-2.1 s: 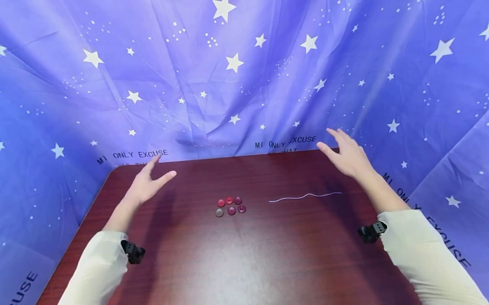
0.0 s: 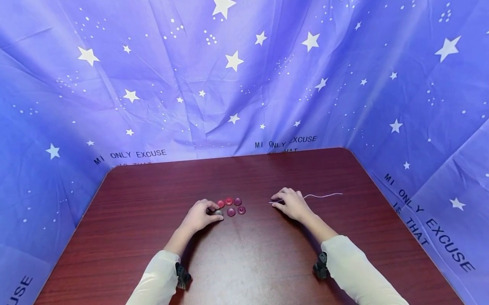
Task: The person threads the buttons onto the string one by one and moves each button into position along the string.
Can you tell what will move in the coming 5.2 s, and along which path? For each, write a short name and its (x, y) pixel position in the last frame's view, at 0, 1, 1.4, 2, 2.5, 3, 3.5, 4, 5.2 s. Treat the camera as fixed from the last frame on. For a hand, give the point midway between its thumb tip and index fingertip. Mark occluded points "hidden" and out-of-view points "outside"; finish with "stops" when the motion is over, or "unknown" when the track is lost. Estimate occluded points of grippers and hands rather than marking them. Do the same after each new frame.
thin white string: (308, 196) (305, 194) (298, 196) (294, 194) (293, 193) (290, 190) (287, 187) (282, 184) (278, 185)
gray button: (219, 213) (217, 213) (216, 205) (227, 199) (233, 199) (237, 198) (242, 199) (243, 198) (247, 201)
left hand: (223, 216) (222, 215) (220, 207) (229, 201) (237, 201) (241, 199) (244, 200) (245, 199) (249, 201)
right hand: (275, 203) (275, 202) (273, 200) (272, 199) (268, 198) (265, 198) (262, 199) (259, 200) (254, 204)

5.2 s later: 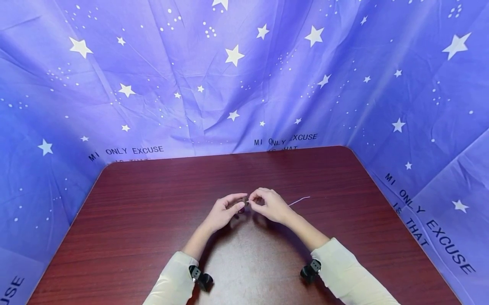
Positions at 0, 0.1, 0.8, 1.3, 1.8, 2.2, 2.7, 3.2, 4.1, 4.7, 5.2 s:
thin white string: (291, 204) (291, 204) (291, 204) (291, 204) (290, 204) (289, 204) (289, 204) (289, 205) (265, 214) stops

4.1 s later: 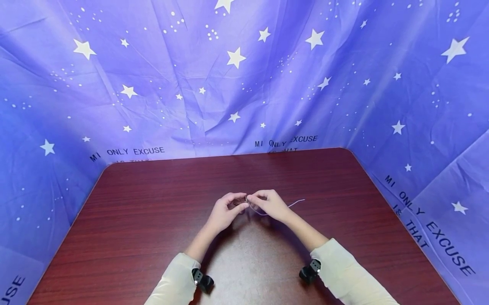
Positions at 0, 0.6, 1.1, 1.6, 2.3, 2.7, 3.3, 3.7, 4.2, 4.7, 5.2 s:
thin white string: (266, 214) (266, 215) (266, 215) (265, 216) (288, 207) (289, 207) (292, 205) (253, 204) (258, 203) (262, 202) (267, 201)
gray button: (247, 200) (246, 200) (246, 201) (246, 202) (246, 203) (247, 204) (252, 203) (256, 202) (262, 202) (266, 201) (271, 199)
left hand: (250, 201) (246, 201) (248, 204) (248, 204) (248, 207) (247, 207) (244, 206) (243, 207) (242, 207) stops
right hand: (251, 201) (251, 202) (251, 203) (251, 204) (248, 206) (250, 205) (254, 204) (258, 204) (264, 203) (268, 202) (273, 201)

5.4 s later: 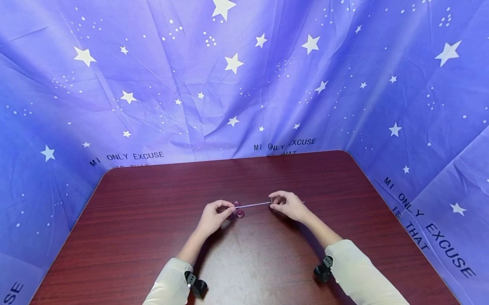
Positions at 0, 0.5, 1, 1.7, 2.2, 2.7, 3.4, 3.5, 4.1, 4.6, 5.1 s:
thin white string: (267, 203) (267, 203) (267, 202) (265, 203) (265, 204) (266, 206) (267, 208) (266, 208) (264, 209) (244, 209) (276, 205)
gray button: (272, 201) (276, 200) (280, 200) (283, 200) (286, 201) (284, 202) hidden hidden hidden (283, 203) (283, 203)
right hand: (274, 203) (278, 202) (282, 202) (285, 201) (287, 202) (292, 202) (281, 198) (277, 197) (258, 199) (249, 205) (244, 209)

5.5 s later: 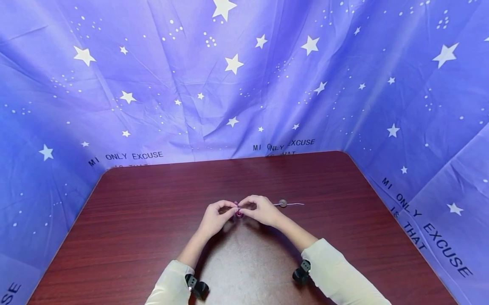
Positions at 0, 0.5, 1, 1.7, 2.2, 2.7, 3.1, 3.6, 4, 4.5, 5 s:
dark magenta button: (229, 216) (229, 216) (229, 216) (229, 216) (229, 216) (229, 215) (229, 215) (227, 213) (226, 209) (227, 205) (231, 203)

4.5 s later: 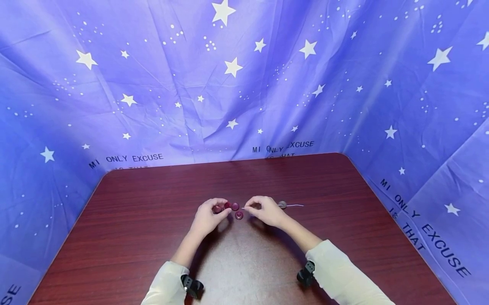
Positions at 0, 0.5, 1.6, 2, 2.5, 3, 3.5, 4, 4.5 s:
dark magenta button: (227, 206) (230, 204) (237, 207) stops
left hand: (231, 208) (234, 207) (240, 209) stops

